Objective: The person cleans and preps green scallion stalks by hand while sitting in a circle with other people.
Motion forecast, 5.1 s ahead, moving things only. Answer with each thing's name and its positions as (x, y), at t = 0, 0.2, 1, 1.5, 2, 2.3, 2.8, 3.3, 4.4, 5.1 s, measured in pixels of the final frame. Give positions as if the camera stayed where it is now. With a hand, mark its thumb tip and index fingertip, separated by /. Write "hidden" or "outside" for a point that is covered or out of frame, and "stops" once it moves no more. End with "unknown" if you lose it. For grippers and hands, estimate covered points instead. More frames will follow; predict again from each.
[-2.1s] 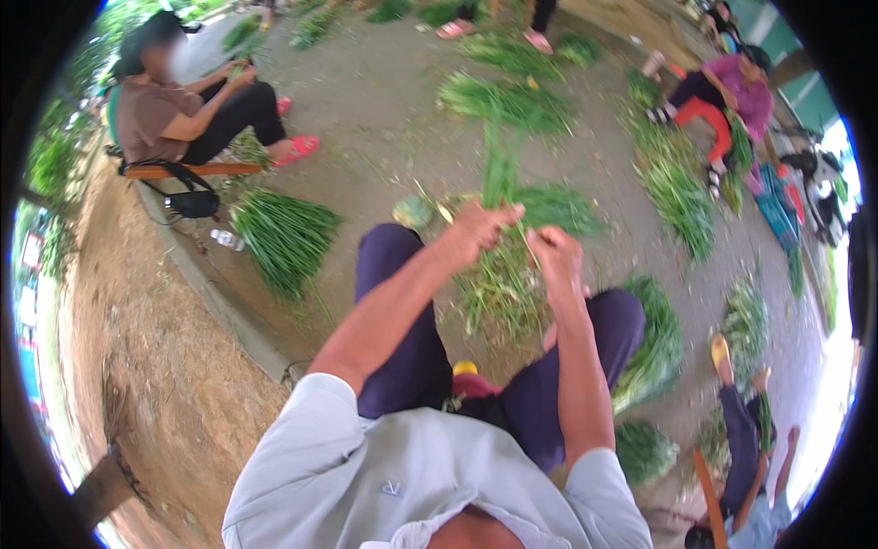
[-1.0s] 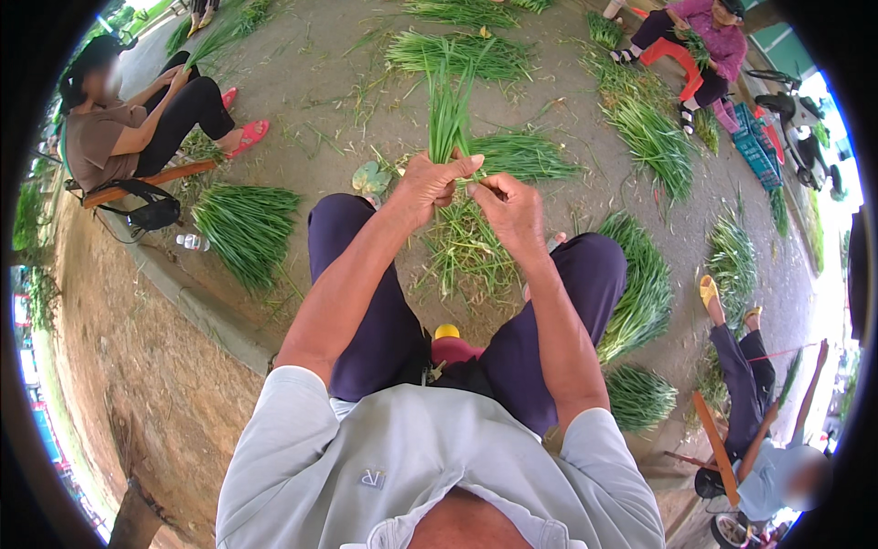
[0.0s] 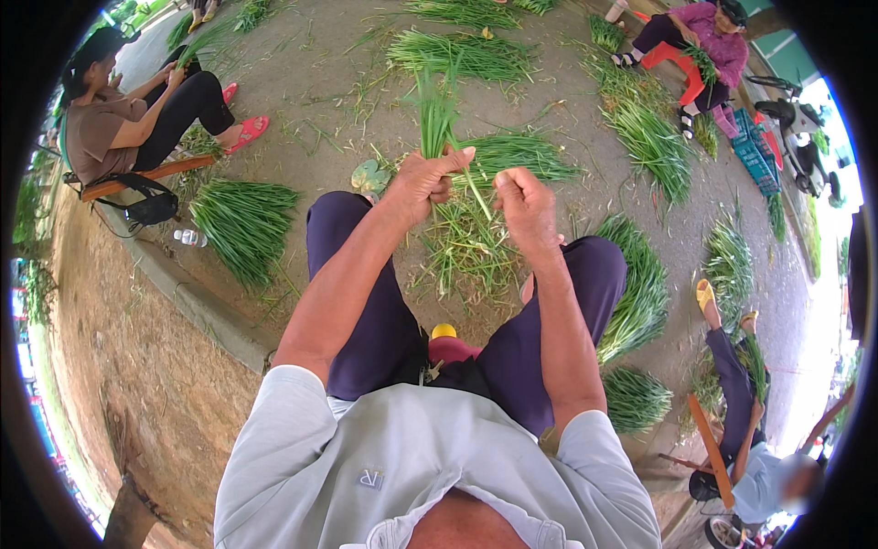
bunch of green scallions: (435, 126) (428, 125) (427, 127) (432, 123) (450, 127) (411, 121) (429, 125) (439, 128) (449, 135) (428, 124)
single scallion stalk: (462, 165) (458, 160) (456, 158) (456, 161) (471, 161) (493, 151) (484, 139) (478, 145) (480, 157) (462, 143)
left hand: (472, 151)/(451, 158) (465, 147)/(447, 155) (462, 146)/(455, 158) (460, 143)/(465, 149) (470, 145)/(477, 148) (444, 133)/(450, 132) (461, 144)/(467, 145) (469, 150)/(471, 151) (475, 160)/(472, 158) (460, 141)/(464, 142)
right hand: (502, 177)/(498, 185) (532, 164)/(521, 173) (510, 198)/(509, 188) (510, 201)/(509, 193) (465, 202)/(469, 207) (488, 188)/(480, 189) (482, 191)/(474, 189) (469, 201)/(479, 206) (488, 178)/(474, 194) (462, 234)/(467, 246)

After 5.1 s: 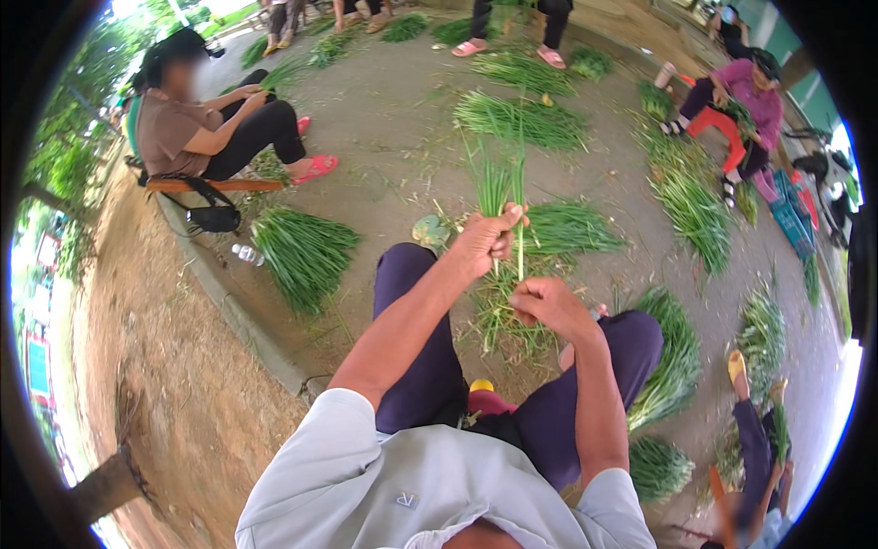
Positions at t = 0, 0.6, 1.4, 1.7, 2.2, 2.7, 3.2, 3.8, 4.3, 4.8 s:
bunch of green scallions: (491, 192) (517, 202) (487, 188) (481, 185) (508, 198) (521, 206) (501, 198) (481, 182) (509, 197) (500, 193)
single scallion stalk: (520, 213) (544, 223) (520, 207) (515, 207) (537, 220) (547, 224) (530, 230) (517, 220) (539, 236) (526, 253)
left hand: (519, 210)/(522, 211) (540, 232)/(540, 236) (519, 209)/(518, 208) (513, 203)/(511, 203) (537, 227)/(534, 230) (547, 239)/(542, 240) (533, 228)/(527, 232) (515, 203)/(505, 206) (537, 220)/(532, 221) (530, 211)/(526, 224)
right hand: (513, 296)/(516, 307) (547, 250)/(536, 264) (532, 271)/(527, 278) (536, 286)/(533, 283) (547, 261)/(544, 263) (553, 249)/(541, 267) (538, 256)/(527, 267) (536, 277)/(533, 273) (537, 265)/(536, 265) (529, 274)/(516, 281)

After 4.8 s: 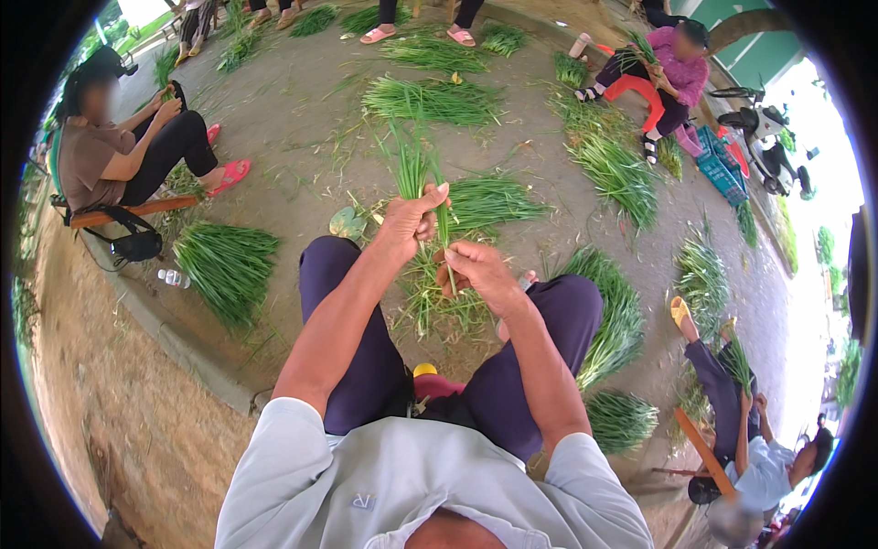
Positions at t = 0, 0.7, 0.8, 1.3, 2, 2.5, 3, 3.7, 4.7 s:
bunch of green scallions: (412, 173) (393, 170) (390, 167) (427, 176) (422, 166) (423, 169) (412, 169) (420, 174) (498, 227)
single scallion stalk: (444, 231) (440, 216) (443, 221) (463, 230) (470, 237) (468, 236) (691, 241) hidden hidden
left hand: (444, 188)/(441, 201) (437, 184)/(424, 192) (436, 181)/(422, 189) (466, 200)/(450, 209) (460, 182)/(455, 194) (451, 181)/(450, 191) (436, 173)/(439, 181) (442, 183)/(444, 190) (488, 269)/(477, 274)
right hand: (450, 251)/(439, 260) (456, 277)/(463, 290) (459, 293)/(462, 298) (481, 253)/(474, 256) (496, 301)/(486, 314) (496, 296)/(487, 309) (686, 278)/(678, 280) (597, 356)/(595, 364) (473, 229)/(457, 243)

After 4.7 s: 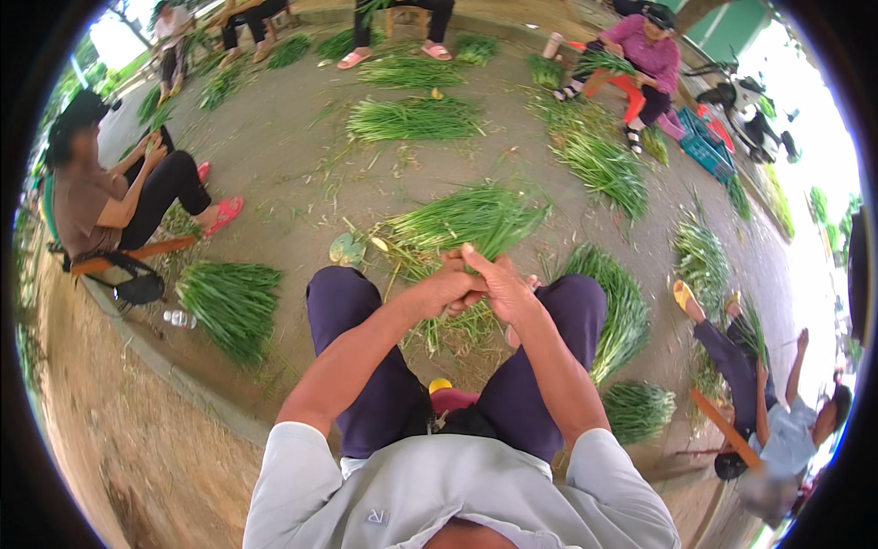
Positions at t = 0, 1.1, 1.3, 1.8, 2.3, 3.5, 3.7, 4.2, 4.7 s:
bunch of green scallions: (497, 239) (490, 205) (501, 192) (521, 201) (537, 202) (543, 158) (522, 161) (488, 159) (483, 157)
left hand: (492, 281)/(482, 287) (456, 339)/(473, 316) outside unknown
right hand: (474, 244)/(459, 259) (487, 229)/(491, 247) (502, 223)/(503, 235) (511, 221)/(510, 233) (522, 220)/(520, 231) (525, 169)/(519, 181) (508, 168)/(500, 180) (475, 163)/(470, 180) (470, 170)/(470, 191)

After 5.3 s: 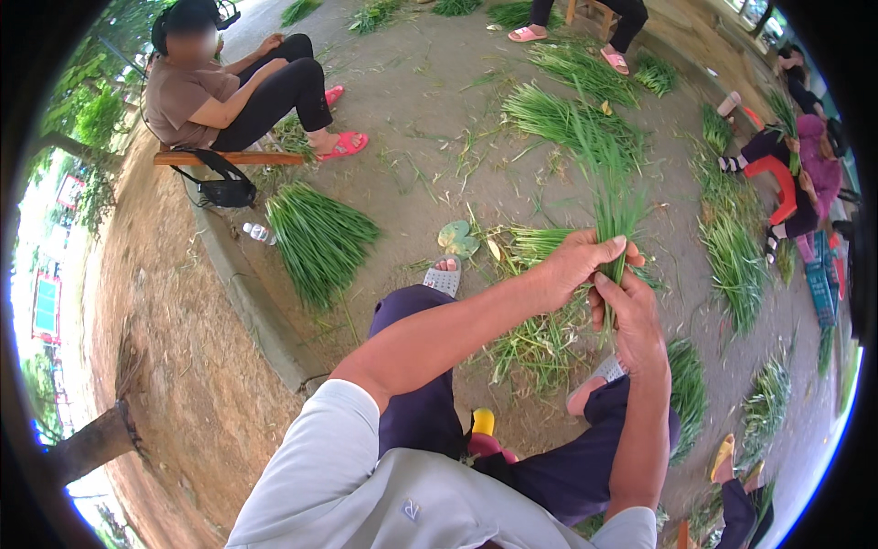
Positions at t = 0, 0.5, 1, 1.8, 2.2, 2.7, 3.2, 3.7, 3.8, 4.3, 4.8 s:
bunch of green scallions: (613, 224) (601, 213) (611, 214) (602, 197) (574, 183) (580, 191) (572, 186) (591, 211) (588, 207) (525, 151) (576, 188)
single scallion stalk: hidden hidden hidden (615, 208) (625, 217) (620, 216) (604, 217) (617, 232) (614, 227) (565, 177) (610, 222)
left hand: (625, 239)/(632, 260) (608, 209)/(619, 219) (616, 223)/(628, 234) (611, 232)/(617, 236) (589, 203)/(594, 209) (608, 211)/(607, 214) (602, 214)/(598, 218) (618, 244)/(614, 252) (615, 240)/(612, 248) (564, 160)/(568, 164) (609, 210)/(613, 214)
right hand: (602, 276)/(598, 285) (601, 272)/(591, 278) (609, 271)/(597, 278) (610, 271)/(601, 276) (622, 264)/(610, 265) (612, 266)/(602, 266) (600, 272)/(593, 279) (624, 258)/(601, 272) (619, 259)/(598, 273) (593, 300)/(578, 314) (611, 273)/(598, 272)

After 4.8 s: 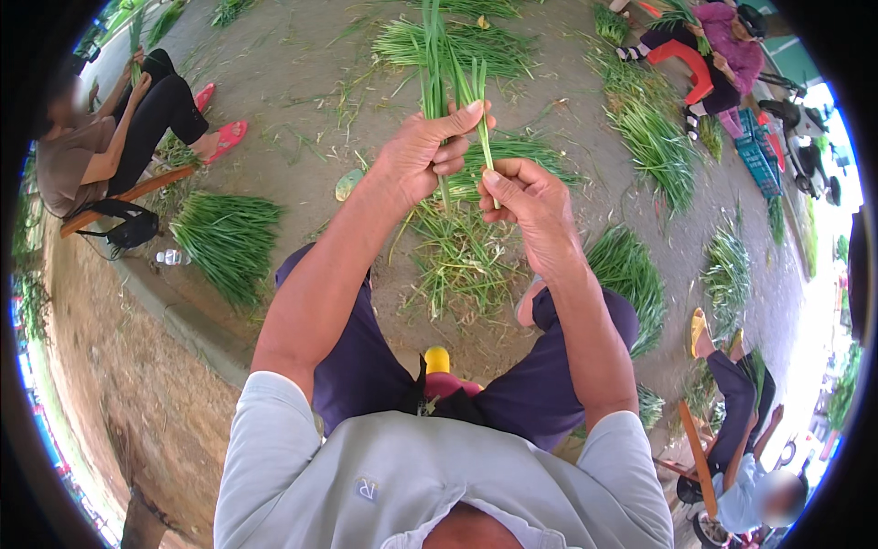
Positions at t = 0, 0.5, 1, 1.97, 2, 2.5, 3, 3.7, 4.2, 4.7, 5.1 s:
bunch of green scallions: (434, 93) (437, 96) (445, 101) (439, 100) (438, 100) (432, 99) (388, 91) (399, 91) (417, 98) (434, 105) (433, 104)
single scallion stalk: (480, 117) (485, 120) (491, 126) (488, 125) (487, 126) (481, 123) (450, 111) (452, 114) (463, 125) (478, 131) (477, 130)
left hand: (475, 104)/(484, 108) (484, 114)/(484, 120) (495, 124)/(479, 133) (495, 125)/(475, 130) (494, 125)/(475, 129) (489, 124)/(467, 127) (445, 95)/(422, 104) (448, 103)/(445, 113) (463, 115)/(465, 122) (478, 132)/(481, 132) (477, 130)/(481, 130)
right hand: (495, 168)/(484, 172) (504, 167)/(486, 175) (508, 166)/(493, 166) (505, 170)/(488, 163) (505, 170)/(488, 162) (497, 166)/(491, 166) (518, 165)/(515, 167) (496, 183)/(491, 181) (483, 180)/(471, 181) (490, 171)/(477, 172) (490, 172)/(476, 169)

